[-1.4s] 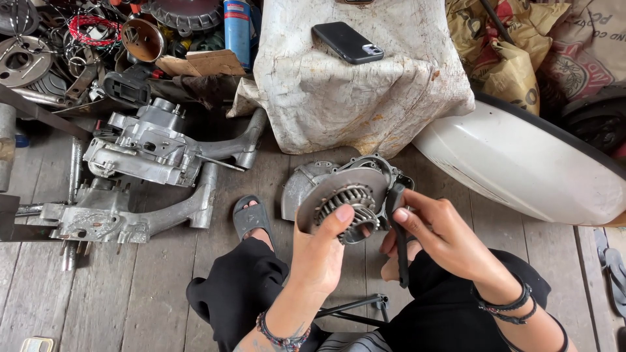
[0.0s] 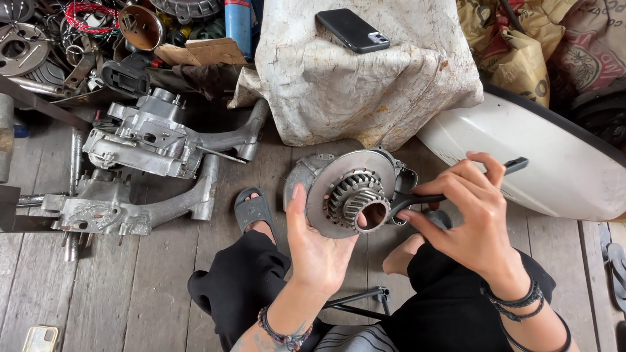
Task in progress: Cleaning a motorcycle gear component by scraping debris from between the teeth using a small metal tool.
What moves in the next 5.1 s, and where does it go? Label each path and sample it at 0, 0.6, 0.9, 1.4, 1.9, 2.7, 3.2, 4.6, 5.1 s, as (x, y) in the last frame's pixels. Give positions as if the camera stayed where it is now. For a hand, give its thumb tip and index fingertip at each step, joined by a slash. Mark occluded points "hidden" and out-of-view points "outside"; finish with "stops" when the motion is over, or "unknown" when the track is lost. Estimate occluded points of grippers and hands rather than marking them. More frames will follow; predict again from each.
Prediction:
steel gear with round plate: (352, 195) (358, 189) (365, 189) (364, 189) (365, 191) (360, 199) (364, 211) (356, 194) (357, 188)
dark metal forked tool: (445, 190) (436, 200) (428, 215) (414, 225) (414, 227) (416, 231) (428, 228) (438, 221) (409, 229)
left hand: (299, 183)/(342, 176) (310, 187)/(361, 184) (317, 195)/(372, 185) (316, 199)/(370, 187) (318, 209)/(380, 195) (302, 215)/(368, 196) (290, 224)/(388, 192) (294, 206)/(354, 196) (313, 208)/(374, 186)
right hand: (395, 213)/(418, 199) (388, 223)/(411, 209) (384, 231)/(413, 222) (372, 244)/(399, 230) (374, 244)/(398, 225) (380, 245)/(402, 232) (396, 228)/(416, 235) (396, 235)/(415, 220) (374, 243)/(398, 232)

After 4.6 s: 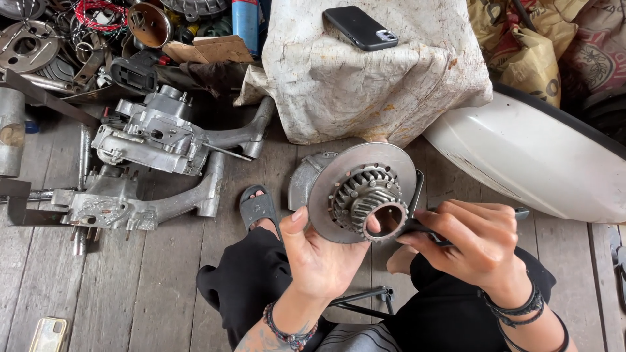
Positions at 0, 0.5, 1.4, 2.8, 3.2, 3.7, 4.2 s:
steel gear with round plate: (363, 193) (364, 186) (370, 188) (379, 188) (374, 186) (377, 189) (361, 185)
dark metal forked tool: (445, 221) (416, 228) (416, 227) (419, 230) (416, 231) (419, 232) (419, 226)
left hand: (300, 203)/(361, 194) (319, 206)/(381, 184) (321, 204)/(379, 181) (332, 208)/(390, 182) (331, 210)/(394, 189) (336, 215)/(401, 194) (313, 210)/(380, 189)
right hand: (402, 234)/(422, 219) (380, 241)/(405, 231) (378, 246)/(396, 215) (384, 246)/(404, 231) (379, 249)/(402, 234) (382, 256)/(403, 237) (383, 239)/(406, 226)

